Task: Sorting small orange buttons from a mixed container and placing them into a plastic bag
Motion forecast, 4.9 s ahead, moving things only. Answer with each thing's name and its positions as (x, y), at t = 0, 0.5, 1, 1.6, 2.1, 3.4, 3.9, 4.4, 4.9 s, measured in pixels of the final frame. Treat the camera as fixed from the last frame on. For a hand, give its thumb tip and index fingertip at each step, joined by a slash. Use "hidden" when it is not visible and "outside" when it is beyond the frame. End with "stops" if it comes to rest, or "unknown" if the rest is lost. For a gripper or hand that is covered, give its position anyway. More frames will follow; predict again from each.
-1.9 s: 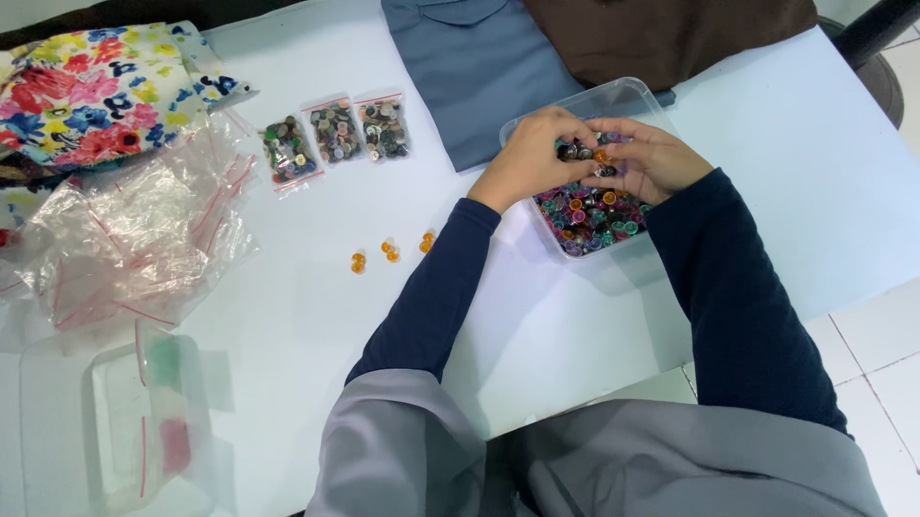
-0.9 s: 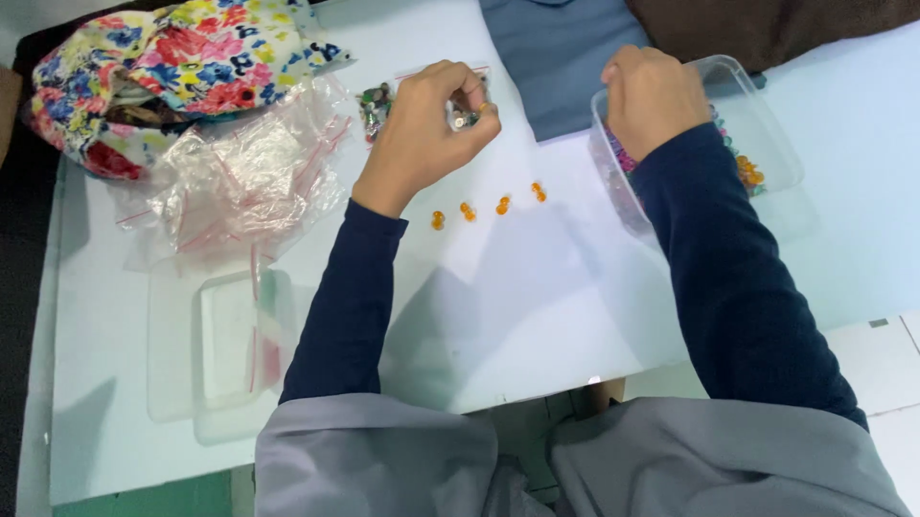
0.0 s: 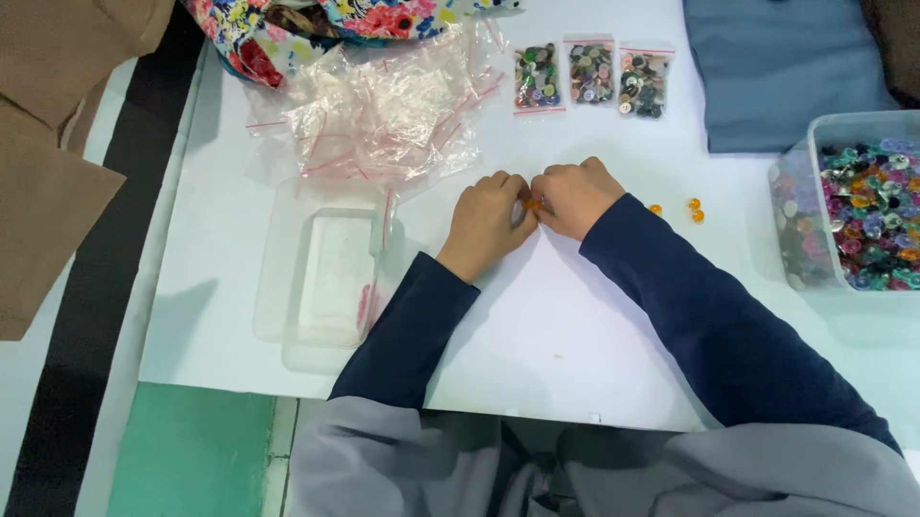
small clear zip bag: hidden hidden hidden (495, 154) (539, 148) (521, 202) (466, 179) (513, 203) (509, 199)
pair of orange buttons: (533, 204) (523, 206) (523, 206) (523, 206) (523, 206) hidden hidden (557, 137) (515, 232)
left hand: (530, 216)/(524, 200) (512, 219)/(497, 199) (456, 186)/(455, 183) (481, 163)/(483, 157) (492, 184)/(504, 194) (507, 159)/(550, 165) (435, 140)/(461, 132) (503, 172)/(530, 152) (490, 157)/(526, 153)
right hand: (544, 213)/(542, 202) (527, 186)/(520, 173) (490, 178)/(479, 163) (511, 169)/(488, 125) (557, 115)/(549, 109) (547, 190)/(548, 183) (526, 221)/(511, 206) (559, 151)/(545, 130) (564, 172)/(563, 159)

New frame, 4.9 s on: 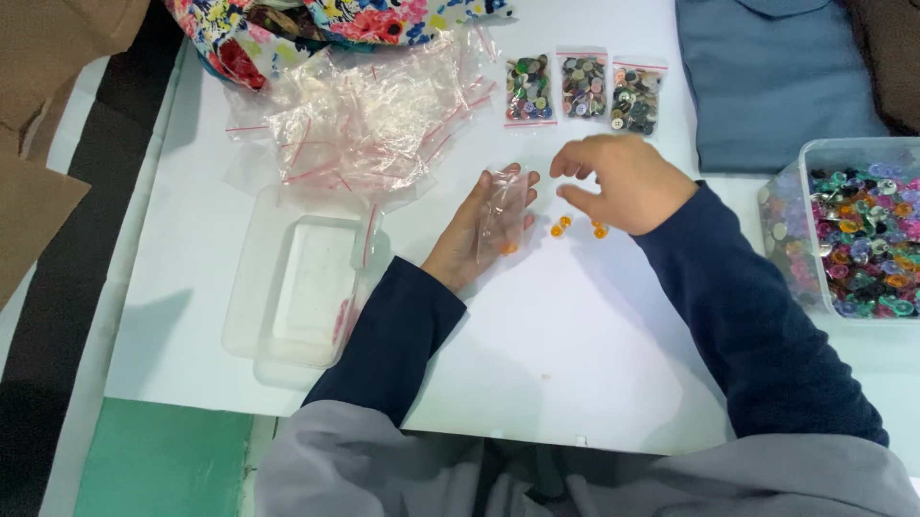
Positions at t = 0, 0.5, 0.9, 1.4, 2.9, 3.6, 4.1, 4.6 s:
small clear zip bag: (502, 213) (504, 215) (518, 224) (518, 221) (576, 222) (577, 224) (580, 225) (569, 208)
pair of orange buttons: (561, 225) (563, 205) (538, 189) hidden hidden hidden hidden hidden
left hand: (483, 170)/(520, 165) (488, 169)/(524, 167) (518, 198)/(542, 185) (497, 171)/(537, 180) (569, 168)/(610, 184) (568, 169)/(609, 186) (575, 175)/(614, 190) (537, 154)/(586, 158)
right hand: (560, 188)/(559, 174) (566, 212)/(558, 201) (544, 195)/(532, 177) (589, 221)/(592, 201) (626, 225)/(630, 211) (674, 221)/(678, 199) (632, 181)/(640, 160) (617, 166)/(617, 159)

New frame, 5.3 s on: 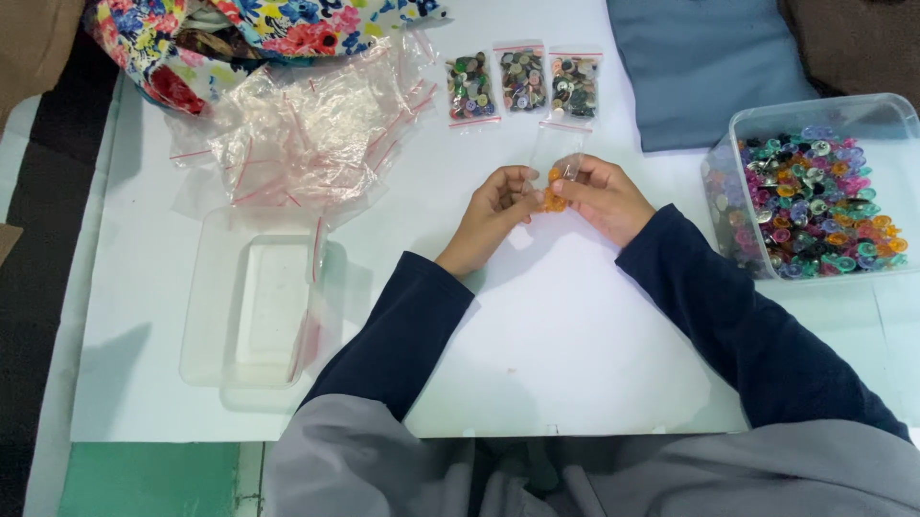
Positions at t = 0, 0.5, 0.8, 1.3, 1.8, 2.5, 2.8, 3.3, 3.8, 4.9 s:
small clear zip bag: (556, 169) (557, 186) (560, 182) (558, 182) (571, 173) (556, 167) (555, 164) (546, 166) (533, 167) (552, 167)
left hand: (541, 198)/(536, 174) (543, 207)/(539, 208) (553, 219)/(546, 205) (549, 209)/(548, 210) (548, 200)/(548, 196) (545, 203)/(544, 195) (545, 194)/(544, 197) (538, 195)/(536, 200) (541, 197)/(536, 197) (548, 206)/(546, 188)
right hand: (550, 185)/(548, 172) (552, 207)/(547, 186) (555, 208)/(551, 188) (551, 205)/(549, 192) (565, 189)/(565, 178) (551, 215)/(547, 194) (553, 215)/(552, 191) (553, 218)/(547, 188) (552, 209)/(547, 190) (562, 185)/(559, 182)

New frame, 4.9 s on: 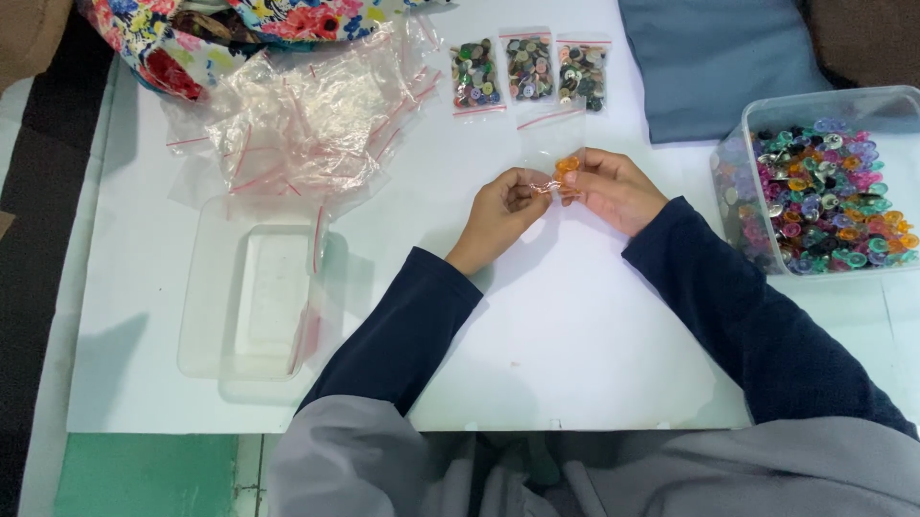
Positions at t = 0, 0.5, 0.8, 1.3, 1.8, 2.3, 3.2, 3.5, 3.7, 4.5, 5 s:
small clear zip bag: (553, 158) (552, 160) (559, 159) (564, 156) (565, 156) (576, 158) (566, 162) (555, 161) (546, 163) (543, 169) (538, 175)
left hand: (549, 197)/(548, 179) (545, 196)/(546, 189) (550, 199)/(551, 186) (557, 197)/(552, 184) (558, 198)/(552, 184) (560, 196)/(555, 185) (551, 193)/(552, 189) (553, 193)/(552, 187) (541, 187)/(541, 181) (550, 178)/(542, 167) (549, 188)/(548, 183)
right hand: (564, 177)/(561, 173) (561, 185)/(557, 176) (560, 195)/(559, 179) (564, 190)/(561, 169) (568, 187)/(571, 170) (567, 187)/(570, 169) (564, 192)/(562, 169) (566, 193)/(562, 171) (570, 168)/(556, 163) (567, 170)/(558, 174) (561, 180)/(553, 174)

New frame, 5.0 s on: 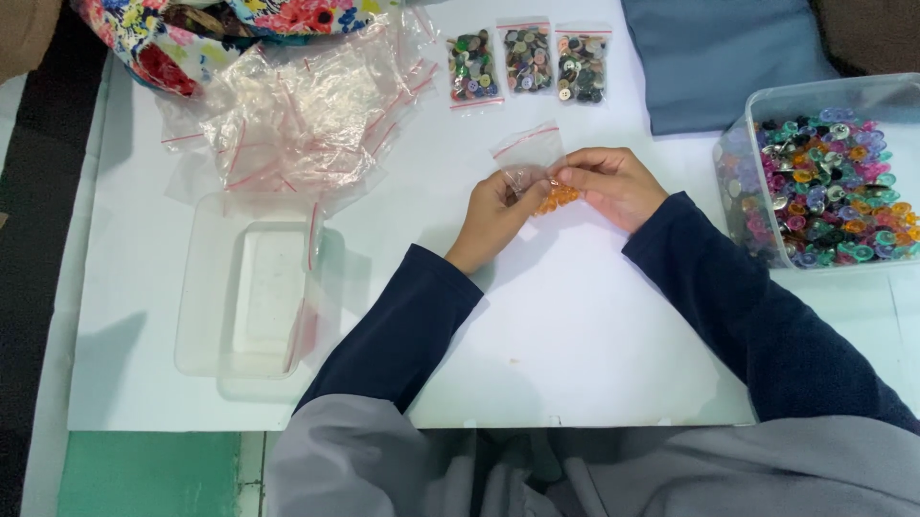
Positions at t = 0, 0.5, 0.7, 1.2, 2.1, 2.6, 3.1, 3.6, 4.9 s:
small clear zip bag: (536, 169) (537, 167) (543, 167) (547, 172) (559, 163) (557, 167) (557, 167) (561, 166) (548, 207)
left hand: (547, 182)/(547, 178) (558, 205)/(547, 183) (556, 204)/(546, 192) (555, 206)/(551, 197) (554, 188)/(551, 180) (547, 184)/(546, 187) (549, 181)/(545, 188) (547, 176)/(547, 169) (523, 171)/(540, 193)
right hand: (560, 174)/(551, 168) (560, 182)/(552, 172) (559, 183)/(552, 175) (554, 190)/(546, 183) (567, 181)/(559, 167) (559, 186)/(553, 169) (561, 187)/(554, 168) (561, 187)/(555, 167) (571, 163)/(558, 197)

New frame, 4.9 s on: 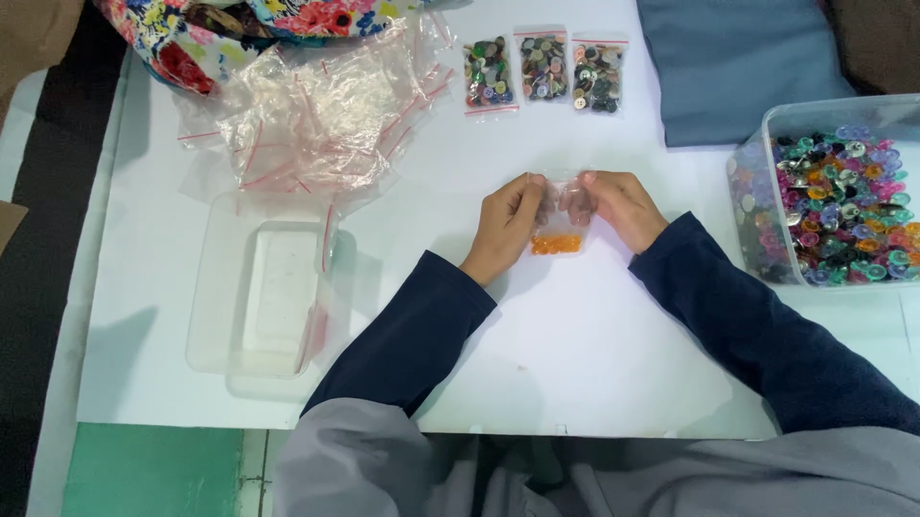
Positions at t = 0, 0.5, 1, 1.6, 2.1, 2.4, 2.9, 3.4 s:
small clear zip bag: (558, 215) (559, 225) (523, 216) (206, 285) (258, 304) (248, 300) (290, 294) (306, 287)
left hand: (535, 180)/(551, 202) (546, 182)/(542, 201) (515, 207)/(503, 226) (224, 296)/(210, 310) (199, 293)/(263, 283) (186, 276)/(257, 281) (263, 282)/(286, 279) (290, 294)/(294, 269)
right hand: (582, 173)/(569, 206) (572, 182)/(563, 207) (526, 201)/(520, 213) (215, 263)/(199, 268) (275, 266)/(269, 268) (256, 260)/(249, 266) (314, 269)/(309, 273) (345, 290)/(308, 277)

